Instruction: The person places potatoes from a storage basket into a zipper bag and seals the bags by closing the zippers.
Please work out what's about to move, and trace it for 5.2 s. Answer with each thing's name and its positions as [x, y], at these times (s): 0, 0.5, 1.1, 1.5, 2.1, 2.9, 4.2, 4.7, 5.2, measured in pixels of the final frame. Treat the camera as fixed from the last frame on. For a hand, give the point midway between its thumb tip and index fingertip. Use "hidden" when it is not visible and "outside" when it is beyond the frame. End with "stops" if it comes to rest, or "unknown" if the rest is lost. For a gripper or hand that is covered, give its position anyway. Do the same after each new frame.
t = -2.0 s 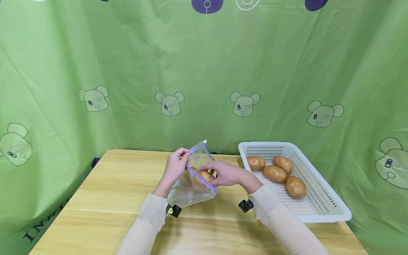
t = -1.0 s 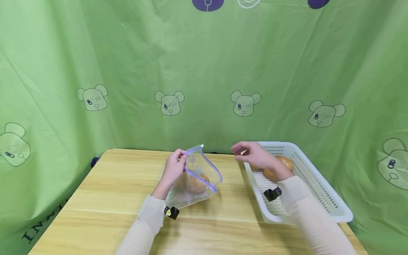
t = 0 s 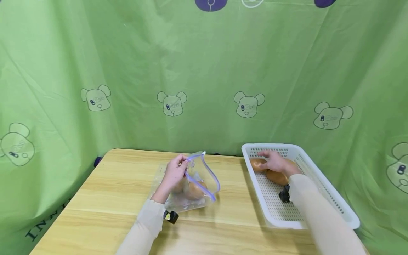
brown potato: [259, 165] [258, 164] [258, 164] [258, 165] [258, 165] [261, 160] [238, 162] [227, 168] [218, 177]
right hand: [266, 160] [264, 162] [265, 162] [265, 163] [266, 165] [269, 159] [247, 160] [237, 165] [227, 173]

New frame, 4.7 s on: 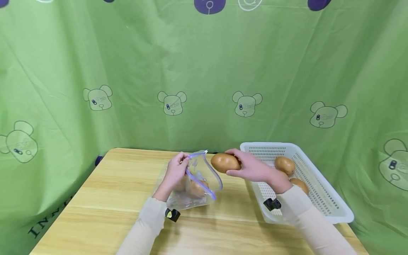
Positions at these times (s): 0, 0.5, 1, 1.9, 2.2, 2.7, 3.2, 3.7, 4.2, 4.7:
brown potato: [226, 163] [217, 172] [213, 180] [207, 184] [206, 185] [205, 187] [205, 188] [204, 189] [204, 189] [202, 193]
right hand: [235, 162] [226, 169] [221, 178] [217, 180] [216, 182] [216, 182] [218, 181] [217, 184] [217, 185] [237, 167]

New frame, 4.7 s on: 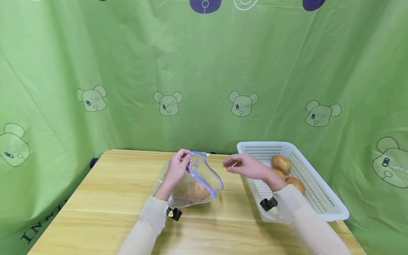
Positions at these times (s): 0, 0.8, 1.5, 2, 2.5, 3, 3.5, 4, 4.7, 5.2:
brown potato: [275, 175] [275, 175] [275, 175] [272, 176] [271, 177] [268, 178] [266, 170] [262, 163] [251, 161] [236, 166]
right hand: [234, 167] [273, 158] [278, 167] [277, 173] [277, 173] [275, 177] [271, 168] [269, 160] [257, 159] [244, 162]

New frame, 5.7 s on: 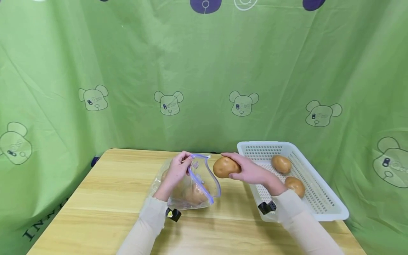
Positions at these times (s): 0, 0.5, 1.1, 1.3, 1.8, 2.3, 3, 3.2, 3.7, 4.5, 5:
brown potato: [227, 167] [217, 173] [209, 178] [208, 178] [204, 179] [202, 180] [198, 178] [197, 178] [194, 178] [186, 180] hidden
right hand: [235, 164] [225, 170] [218, 176] [216, 176] [215, 177] [214, 178] [212, 176] [211, 176] [212, 175] [214, 176] [243, 169]

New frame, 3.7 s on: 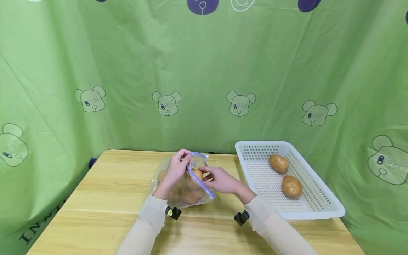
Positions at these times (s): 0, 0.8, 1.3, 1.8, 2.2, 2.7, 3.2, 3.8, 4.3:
brown potato: [193, 178] [185, 180] hidden hidden hidden hidden hidden hidden hidden
right hand: [210, 175] [212, 176] [241, 168] [275, 171] [285, 176] [293, 181] [294, 183] stops

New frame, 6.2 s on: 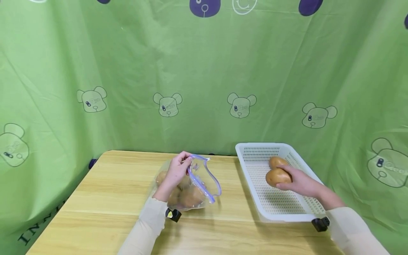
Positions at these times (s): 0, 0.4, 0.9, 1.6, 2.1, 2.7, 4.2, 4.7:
brown potato: [279, 178] [271, 172] [259, 167] [236, 168] [219, 171] [209, 178] [198, 186] [195, 187]
right hand: [284, 173] [276, 169] [265, 163] [244, 163] [228, 167] [217, 176] [208, 181] [205, 182]

